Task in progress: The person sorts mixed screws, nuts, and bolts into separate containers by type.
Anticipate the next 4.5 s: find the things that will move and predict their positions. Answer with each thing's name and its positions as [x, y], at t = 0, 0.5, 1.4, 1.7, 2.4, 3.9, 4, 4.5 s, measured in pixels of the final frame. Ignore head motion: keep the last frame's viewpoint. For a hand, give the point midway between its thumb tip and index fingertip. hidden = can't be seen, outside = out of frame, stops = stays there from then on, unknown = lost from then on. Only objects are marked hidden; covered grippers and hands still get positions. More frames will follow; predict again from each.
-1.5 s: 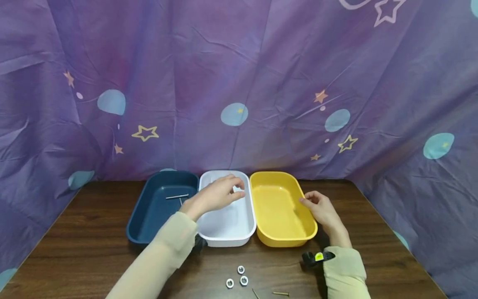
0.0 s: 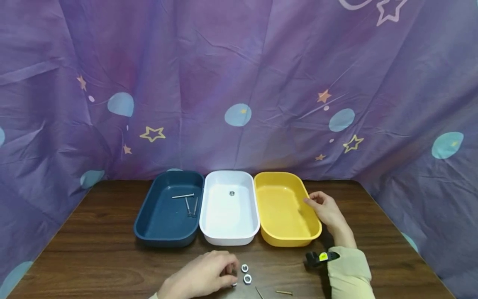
silver hex nut: [235, 283] [233, 281] [232, 285] [233, 286] [233, 287] [238, 264] [238, 257] [239, 226]
left hand: [245, 274] [243, 283] [238, 281] [238, 284] [239, 285] [245, 263] [245, 256] [244, 225]

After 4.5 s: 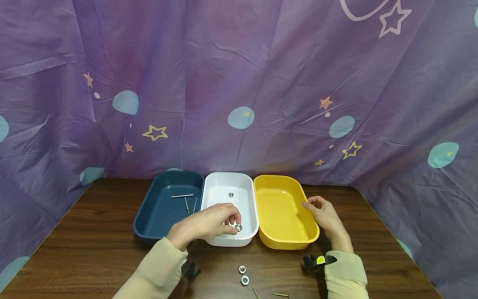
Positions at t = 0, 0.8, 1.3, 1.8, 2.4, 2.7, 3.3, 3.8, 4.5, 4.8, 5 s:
silver hex nut: [239, 228] [241, 194] [234, 186] [233, 187] hidden hidden hidden [236, 196] stops
left hand: [244, 227] [248, 195] [240, 186] [239, 188] [245, 190] [249, 192] [246, 203] [252, 214] [248, 231] [254, 244] [257, 256]

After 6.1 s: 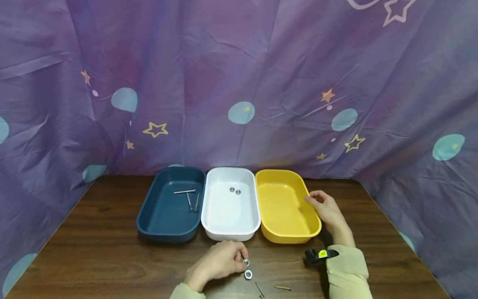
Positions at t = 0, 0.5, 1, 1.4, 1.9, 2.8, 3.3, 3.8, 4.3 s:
silver hex nut: [246, 262] [246, 261] [245, 259] [249, 248] [242, 217] [227, 183] [229, 181] [228, 180] [224, 182]
left hand: [253, 261] [253, 260] [254, 259] [258, 248] [250, 216] [236, 184] [236, 182] [236, 180] [243, 178]

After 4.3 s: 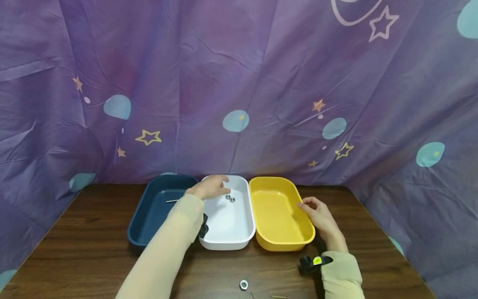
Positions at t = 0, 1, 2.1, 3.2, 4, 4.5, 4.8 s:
left hand: [237, 185] [265, 218] [261, 274] [251, 283] stops

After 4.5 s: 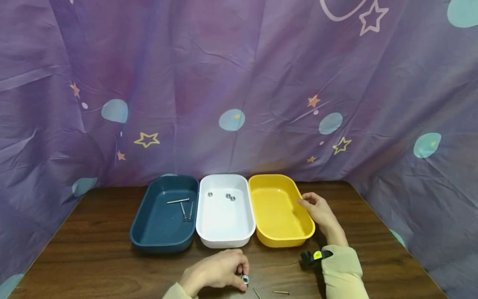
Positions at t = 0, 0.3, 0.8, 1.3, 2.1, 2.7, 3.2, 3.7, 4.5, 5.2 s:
large silver hex nut: [245, 279] [246, 278] [244, 262] [231, 236] [225, 207] [221, 197] [222, 202] stops
left hand: [252, 279] [252, 278] [251, 262] [239, 235] [233, 209] [228, 197] [231, 191] [232, 190] [237, 195] [249, 220]

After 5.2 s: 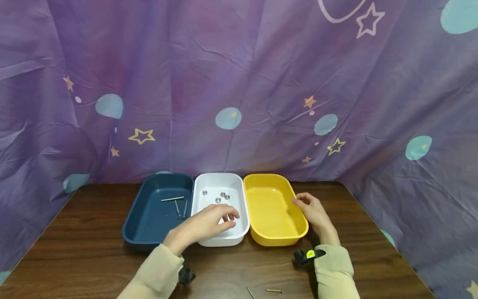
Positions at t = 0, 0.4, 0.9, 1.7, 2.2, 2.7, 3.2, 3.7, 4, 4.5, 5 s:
thin metal screw: [250, 293] [250, 293] [250, 293] [249, 291] [250, 291] [251, 289] [252, 287] [259, 269] [264, 257] [266, 233] [268, 210]
left hand: [244, 219] [258, 239] [261, 274] [254, 284] [253, 285] unknown

